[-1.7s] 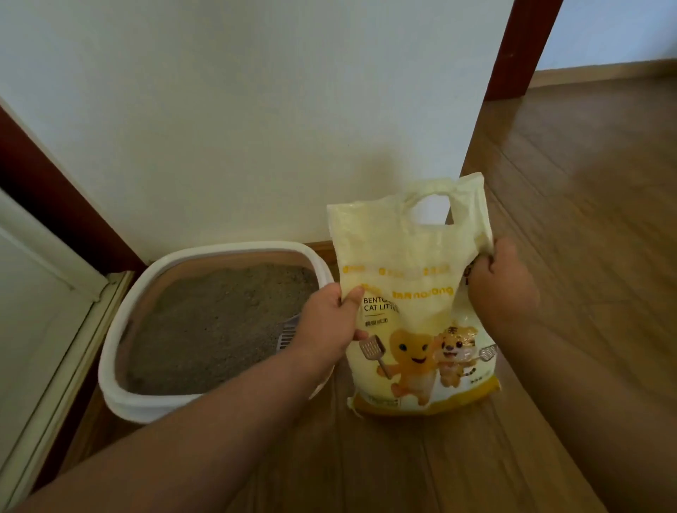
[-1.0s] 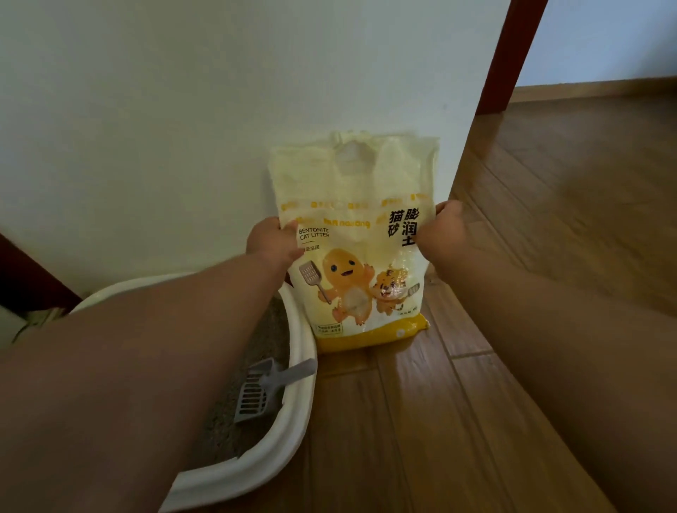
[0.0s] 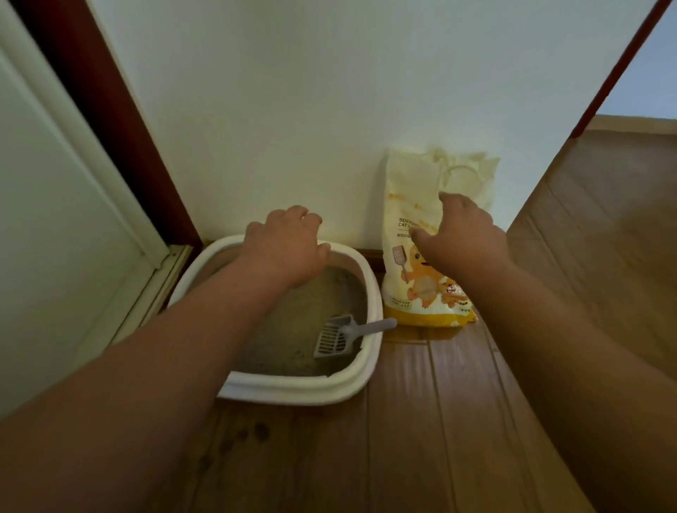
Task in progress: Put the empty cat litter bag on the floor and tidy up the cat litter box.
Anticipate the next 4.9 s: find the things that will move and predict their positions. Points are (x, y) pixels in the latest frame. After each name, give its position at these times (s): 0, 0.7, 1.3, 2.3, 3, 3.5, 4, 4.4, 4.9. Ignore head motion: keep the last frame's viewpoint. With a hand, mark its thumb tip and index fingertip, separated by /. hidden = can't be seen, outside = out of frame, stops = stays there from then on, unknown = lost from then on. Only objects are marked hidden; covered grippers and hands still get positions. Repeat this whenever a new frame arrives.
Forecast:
large litter clump: (261, 432) (261, 432) hidden (175, 397) (164, 395) (155, 399) (156, 397) (153, 396) (149, 394)
small litter clump: (242, 434) (242, 434) (242, 434) (242, 434) hidden hidden (235, 428) (208, 413) (171, 392)
left hand: (329, 238)/(319, 212) (197, 382)/(182, 361) (151, 417)/(176, 403) (134, 372)/(184, 349) (138, 363)/(171, 341) (131, 366)/(165, 345) (132, 365)/(166, 344) (156, 363)/(189, 339) (116, 370)/(148, 343)
right hand: (413, 224)/(445, 190) (258, 370)/(278, 322) (241, 442)/(243, 430) (173, 410)/(161, 385) (216, 400)/(211, 399) (247, 456)/(235, 433) (226, 435)/(227, 430) (164, 403)/(162, 394) (189, 387)/(184, 375)

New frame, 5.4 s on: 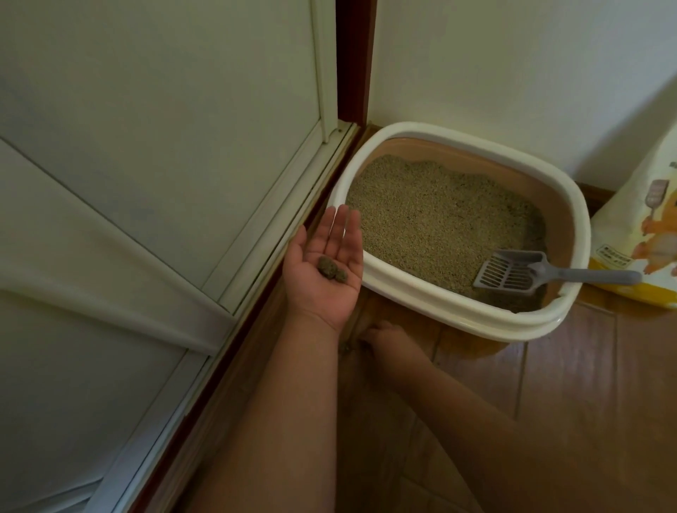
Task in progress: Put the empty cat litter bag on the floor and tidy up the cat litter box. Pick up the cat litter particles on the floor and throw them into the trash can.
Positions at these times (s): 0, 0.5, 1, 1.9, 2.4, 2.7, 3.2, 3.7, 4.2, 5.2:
large litter clump: (327, 267) (319, 263) (317, 263) (320, 261) (381, 250) (403, 256) (458, 220) hidden hidden hidden
small litter clump: (341, 275) (334, 271) (333, 271) (336, 269) (400, 260) (423, 265) (487, 232) hidden hidden hidden
small litter clump: (363, 345) (372, 242) (323, 251) (326, 249) (390, 238) (412, 242) (473, 207) hidden hidden hidden
small litter clump: (346, 348) (346, 348) (346, 348) (361, 356) (406, 223) (419, 237) (474, 203) hidden hidden hidden
left hand: (312, 228)/(341, 217) (301, 225)/(332, 211) (300, 226)/(330, 209) (306, 221)/(333, 206) (367, 208)/(400, 189) (394, 215)/(423, 194) (451, 170)/(488, 146) unknown
right hand: (372, 350)/(357, 338) (368, 248)/(371, 240) (366, 238)/(364, 228) (367, 354)/(358, 353) (412, 231)/(403, 215) (442, 223)/(435, 199) (581, 156)/(544, 143) unknown

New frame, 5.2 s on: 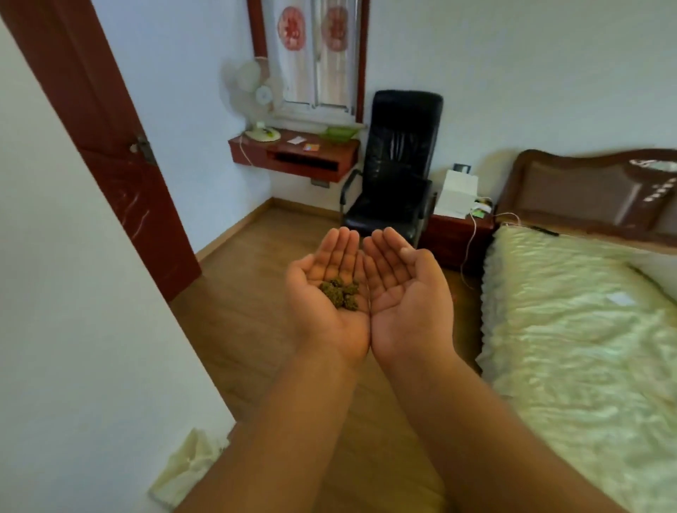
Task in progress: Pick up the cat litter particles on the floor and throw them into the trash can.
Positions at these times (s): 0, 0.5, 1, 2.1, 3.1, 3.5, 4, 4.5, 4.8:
large litter clump: (332, 293) (433, 300) (486, 250) (462, 156) (473, 127) (462, 134) (447, 180) (430, 250) (425, 276)
small litter clump: (350, 304) (448, 314) (500, 261) (468, 162) (478, 130) (466, 136) (451, 183) (432, 253) hidden
small litter clump: (337, 282) (438, 290) (489, 242) (465, 153) (474, 124) (464, 131) (449, 178) hidden hidden
small litter clump: (350, 289) (457, 302) (509, 252) (474, 158) (481, 127) (469, 134) (454, 181) (435, 251) hidden
left hand: (322, 259)/(346, 234) (426, 264)/(453, 246) (482, 220)/(503, 203) (461, 140)/(475, 133) (472, 116)/(480, 111) (463, 124)/(470, 121) (448, 172)/(454, 172) (429, 244)/(435, 245) (426, 272)/(430, 271)
right hand: (400, 254)/(380, 237) (500, 274)/(485, 254) (549, 226)/(531, 211) (501, 137)/(493, 133) (496, 116)/(490, 113) (484, 125)/(480, 122) (466, 170)/(460, 170) (443, 242)/(437, 242) (431, 270)/(427, 270)

